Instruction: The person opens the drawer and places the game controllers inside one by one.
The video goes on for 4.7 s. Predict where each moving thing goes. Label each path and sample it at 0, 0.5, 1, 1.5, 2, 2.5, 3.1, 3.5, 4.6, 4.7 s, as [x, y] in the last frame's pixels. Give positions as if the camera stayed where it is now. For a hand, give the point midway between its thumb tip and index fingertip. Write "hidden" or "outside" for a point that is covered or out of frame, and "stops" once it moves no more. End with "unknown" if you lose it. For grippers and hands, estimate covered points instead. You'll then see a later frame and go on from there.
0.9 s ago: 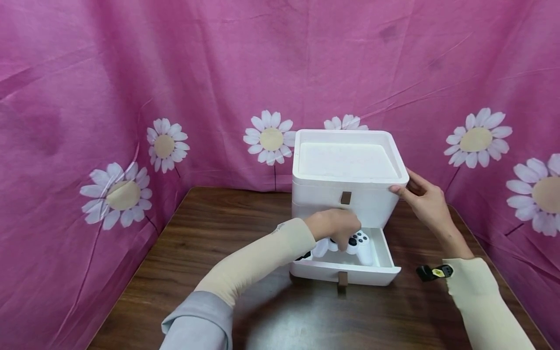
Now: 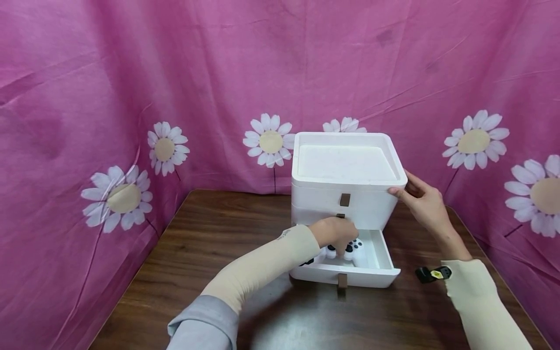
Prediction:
left hand: [350, 251] [351, 250] [353, 243] [349, 242] [341, 263] [344, 286] [351, 291] [355, 294] [349, 282] [350, 279]

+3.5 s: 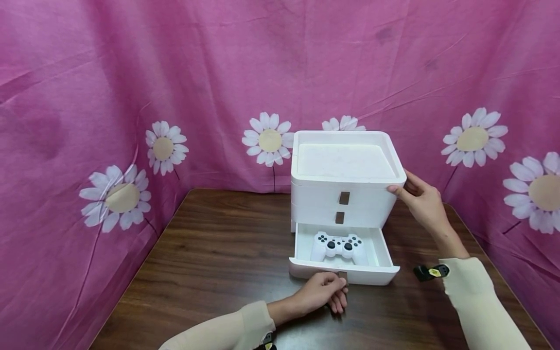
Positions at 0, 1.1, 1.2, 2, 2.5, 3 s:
white plastic drawer with brown pull tab: [343, 260] [340, 254] [340, 252] [338, 239] [337, 232] [336, 231]
left hand: [355, 292] [349, 280] [349, 277] [349, 251] [348, 238] [347, 237]

